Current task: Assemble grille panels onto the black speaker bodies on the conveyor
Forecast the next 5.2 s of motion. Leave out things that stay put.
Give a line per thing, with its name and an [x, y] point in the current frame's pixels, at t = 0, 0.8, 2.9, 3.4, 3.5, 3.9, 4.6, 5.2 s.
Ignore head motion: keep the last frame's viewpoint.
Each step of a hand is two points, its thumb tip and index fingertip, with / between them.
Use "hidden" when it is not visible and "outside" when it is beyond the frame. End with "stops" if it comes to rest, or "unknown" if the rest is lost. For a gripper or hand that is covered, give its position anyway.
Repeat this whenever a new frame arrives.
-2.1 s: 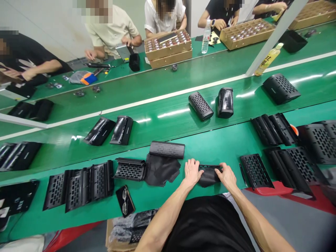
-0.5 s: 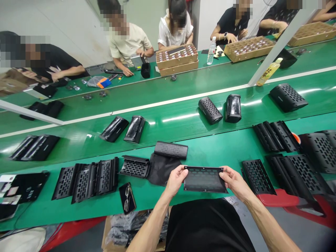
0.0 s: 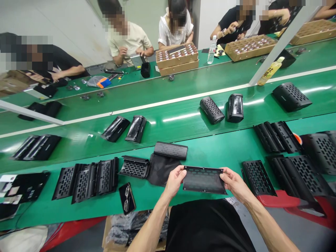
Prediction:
black perforated grille panel: [204, 180] [203, 177] [176, 175] [177, 177] [184, 177] [188, 179] [186, 173] [182, 176]
black speaker body: [235, 108] [235, 108] hidden hidden hidden [219, 151] [229, 166] [180, 184]
left hand: [186, 171]/[187, 170] [185, 168]/[186, 166] [161, 166]/[183, 158] [163, 165]/[188, 161] [168, 164]/[195, 166] [186, 178]/[185, 172] [176, 167]/[187, 165] [172, 165]/[190, 158]

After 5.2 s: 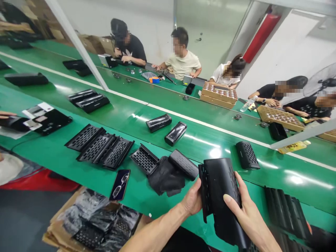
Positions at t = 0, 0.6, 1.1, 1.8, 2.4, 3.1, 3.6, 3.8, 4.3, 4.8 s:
black speaker body: [225, 198] [205, 198] [211, 178] [256, 197] [281, 204] [259, 203] [253, 194] [248, 193] [234, 172] [242, 144]
left hand: [200, 178]/[215, 181] [203, 183]/[210, 172] [204, 171]/[200, 160] [206, 178]/[205, 152] [212, 186]/[206, 160] [214, 196]/[210, 168] [211, 189]/[207, 166] [210, 192]/[207, 167] [201, 159]/[198, 154] [192, 172]/[190, 171]
right hand: [225, 194]/[236, 174] [216, 188]/[228, 170] [214, 200]/[233, 185] [238, 211]/[247, 186] [255, 212]/[262, 186] [234, 215]/[245, 183] [243, 212]/[244, 193] [241, 213]/[243, 196] [236, 191]/[234, 184] [237, 151]/[238, 156]

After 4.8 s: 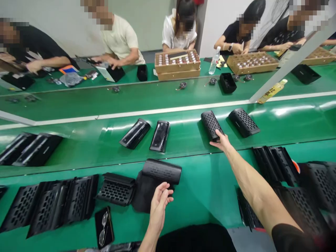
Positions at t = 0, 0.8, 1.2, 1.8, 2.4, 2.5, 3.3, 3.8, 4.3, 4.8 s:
black speaker body: [212, 125] [223, 141] stops
black perforated grille panel: [248, 210] [257, 208] [241, 207] [200, 202] [200, 202] [200, 202] [201, 199] [202, 225] [197, 238] [194, 239]
black mesh cloth: hidden hidden [155, 199] [155, 207] [172, 216] [175, 216] [201, 199] [201, 222] [197, 232] [194, 233]
left hand: [165, 188]/[166, 183] [171, 202]/[171, 199] [156, 209]/[157, 207] [155, 214]/[154, 217] [168, 216]/[168, 212] [165, 214]/[168, 217] [187, 192]/[186, 189] [183, 213]/[181, 203] [174, 224]/[176, 211] [171, 225]/[174, 212]
right hand: [214, 128]/[218, 131] [262, 203]/[267, 201] [246, 200]/[246, 199] [173, 221]/[173, 195] [179, 210]/[177, 206] [181, 209]/[182, 207] [213, 187]/[212, 184] [217, 209]/[215, 204] [215, 221]/[213, 212] [216, 224]/[214, 215]

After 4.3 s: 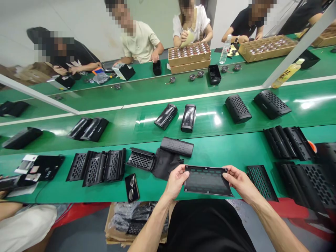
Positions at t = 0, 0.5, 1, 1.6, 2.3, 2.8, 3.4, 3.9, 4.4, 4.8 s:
black perforated grille panel: [207, 180] [205, 180] [205, 178] [204, 174] [172, 147] [163, 150] [174, 157] [171, 167] hidden hidden
black mesh cloth: [207, 181] [205, 181] [205, 179] [205, 175] [174, 149] [166, 154] [177, 158] hidden hidden hidden
black speaker body: [188, 118] [188, 118] [188, 118] [188, 118] [188, 118] [195, 115] [225, 149] [197, 168] [193, 160] [194, 149]
left hand: [189, 172]/[190, 168] [187, 172]/[188, 168] [186, 170]/[188, 165] [187, 168]/[188, 159] [167, 157]/[177, 146] [150, 157]/[170, 145] [160, 159]/[184, 144] [175, 175]/[192, 155] [178, 164]/[185, 149] [181, 154]/[184, 141]
right hand: [223, 173]/[221, 171] [223, 174]/[222, 172] [222, 172]/[221, 170] [223, 168]/[221, 165] [197, 131]/[199, 130] [191, 113]/[195, 116] [232, 142]/[219, 137] [195, 172]/[202, 139] [196, 174]/[204, 142] [198, 172]/[210, 150]

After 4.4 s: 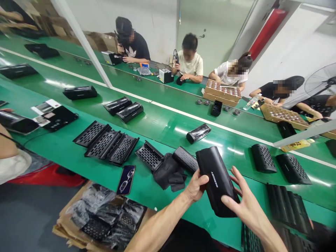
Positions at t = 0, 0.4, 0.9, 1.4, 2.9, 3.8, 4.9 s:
black speaker body: [216, 181] [220, 170] [228, 176] [239, 182] [227, 186] [247, 149] [247, 149]
black perforated grille panel: [251, 239] [251, 239] [251, 239] [251, 239] [251, 239] [251, 239] [211, 196]
left hand: [208, 177]/[212, 167] [213, 170]/[212, 160] [210, 168]/[210, 143] [210, 170]/[219, 170] [212, 172]/[209, 159] [207, 171]/[203, 172] [174, 179]/[175, 180]
right hand: [220, 194]/[233, 169] [221, 193]/[236, 179] [236, 197]/[249, 179] [235, 197]/[254, 174] [244, 202]/[243, 188] [250, 158]/[248, 162] [201, 188]/[199, 187]

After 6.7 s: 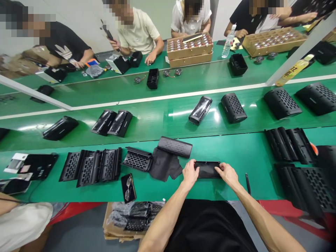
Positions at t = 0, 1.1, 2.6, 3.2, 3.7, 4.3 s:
black perforated grille panel: [207, 169] [212, 180] [207, 175] [207, 170] [189, 148] [162, 139]
black mesh cloth: [207, 171] [211, 181] [207, 176] [207, 171] [189, 150] [164, 144]
black speaker body: [201, 110] [201, 110] [201, 110] [201, 110] [201, 110] [200, 101]
left hand: [198, 169]/[197, 163] [190, 168]/[189, 165] [188, 170]/[188, 161] [186, 167]/[187, 155] [184, 160]/[189, 147] [146, 145]/[166, 132]
right hand: [217, 167]/[221, 169] [231, 173]/[228, 166] [228, 168]/[225, 164] [228, 163]/[227, 163] [215, 142]/[213, 142] [199, 106]/[211, 102]

